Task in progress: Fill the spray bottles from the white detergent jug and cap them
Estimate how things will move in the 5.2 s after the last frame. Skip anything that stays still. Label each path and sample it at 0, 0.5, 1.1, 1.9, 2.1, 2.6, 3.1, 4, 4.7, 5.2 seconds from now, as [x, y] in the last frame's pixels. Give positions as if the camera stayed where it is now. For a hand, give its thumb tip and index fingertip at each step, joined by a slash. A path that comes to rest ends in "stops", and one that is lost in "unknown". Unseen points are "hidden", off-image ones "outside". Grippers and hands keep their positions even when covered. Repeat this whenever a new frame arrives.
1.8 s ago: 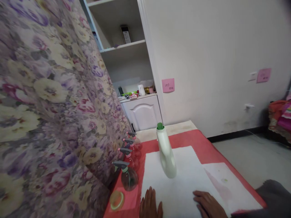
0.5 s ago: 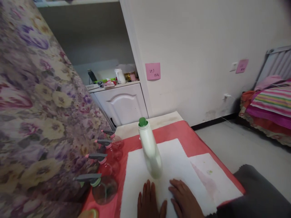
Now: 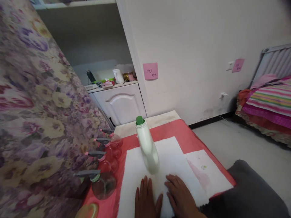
left hand: [157, 194]/[151, 180] [156, 192]/[150, 179] [156, 193]/[150, 179] [156, 193]/[150, 180] [156, 193]/[150, 180] [156, 193]/[150, 180] [157, 193]/[150, 180] [156, 194]/[151, 180] [155, 194]/[151, 182] [152, 195]/[156, 201]
right hand: [172, 192]/[165, 184] [172, 192]/[165, 185] [173, 192]/[165, 185] [173, 193]/[165, 185] [173, 192]/[165, 185] [172, 192]/[165, 185] [172, 192]/[166, 186] [172, 192]/[165, 186] [172, 193]/[166, 186] [165, 195]/[162, 191]

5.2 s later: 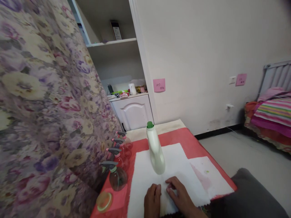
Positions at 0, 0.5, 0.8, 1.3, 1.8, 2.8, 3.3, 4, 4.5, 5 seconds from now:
left hand: [159, 186]/[162, 193] [159, 185]/[159, 197] [160, 186]/[159, 197] [159, 187]/[160, 197] [156, 185]/[160, 194] [155, 182]/[158, 193] unknown
right hand: [169, 189]/[167, 185] [166, 190]/[169, 195] [168, 190]/[169, 192] [169, 188]/[170, 191] [167, 184]/[171, 192] [171, 181]/[171, 195] unknown

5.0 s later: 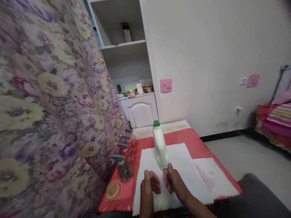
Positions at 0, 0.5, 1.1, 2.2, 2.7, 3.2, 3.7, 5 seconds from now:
green translucent spray bottle: [126, 171] [126, 171] [126, 171] [126, 171] [126, 174] [150, 184] [174, 194] [177, 190]
gray and green trigger spray head with tube: [119, 159] [119, 159] [119, 159] [119, 159] [119, 160] [137, 161] [162, 167] [166, 164]
left hand: [147, 171]/[159, 184] [140, 168]/[153, 182] [140, 168]/[153, 182] [149, 178]/[149, 183] [126, 163]/[121, 161] [144, 166]/[143, 163] [166, 174]/[169, 170] [172, 171]/[170, 167]
right hand: [170, 163]/[167, 186] [169, 160]/[166, 183] [170, 160]/[167, 184] [165, 180]/[170, 191] [166, 184]/[172, 193] [167, 194]/[164, 181] [189, 210]/[168, 181] [188, 206]/[174, 176]

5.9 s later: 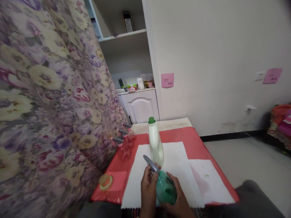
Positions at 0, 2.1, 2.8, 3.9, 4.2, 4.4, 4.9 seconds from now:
white detergent jug: [156, 143] [156, 143] [156, 143] [153, 142] [154, 141] [156, 141] [173, 142]
green translucent spray bottle: [166, 188] [170, 185] [164, 183] [149, 175] stops
gray and green trigger spray head with tube: [151, 165] [139, 160] stops
left hand: [158, 171]/[157, 167] [138, 165]/[140, 165] [134, 171]/[135, 164] [147, 182]/[143, 169] unknown
right hand: [164, 205]/[167, 175] [171, 196]/[176, 174] [164, 194]/[169, 173] [151, 152]/[153, 148] [150, 145]/[152, 145] [154, 143]/[156, 144] [174, 145]/[177, 147]

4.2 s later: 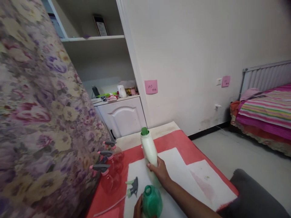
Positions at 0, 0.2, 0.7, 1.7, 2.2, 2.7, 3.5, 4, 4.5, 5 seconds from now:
white detergent jug: [151, 156] [154, 155] [173, 152] [179, 156] [179, 156] [179, 157] [179, 156] [180, 157] [181, 158] [178, 157]
green translucent spray bottle: [152, 202] [152, 202] [152, 202] [156, 183] [155, 184] [154, 181] [155, 182] [153, 181] stops
right hand: [148, 163]/[150, 162] [153, 158]/[154, 159] [175, 155]/[178, 157] [180, 163]/[186, 170] [180, 164]/[186, 169] [180, 164]/[184, 168] [180, 165]/[184, 169] [180, 165]/[186, 170] [180, 165]/[186, 171] [182, 155]/[186, 166]

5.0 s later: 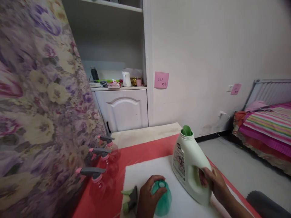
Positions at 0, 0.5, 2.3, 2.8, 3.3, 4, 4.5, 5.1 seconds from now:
white detergent jug: [191, 167] [203, 164] [218, 186] [219, 187] [220, 187] [221, 188] stops
right hand: [202, 167]/[205, 182] [211, 161]/[217, 168] [215, 192]/[217, 185] stops

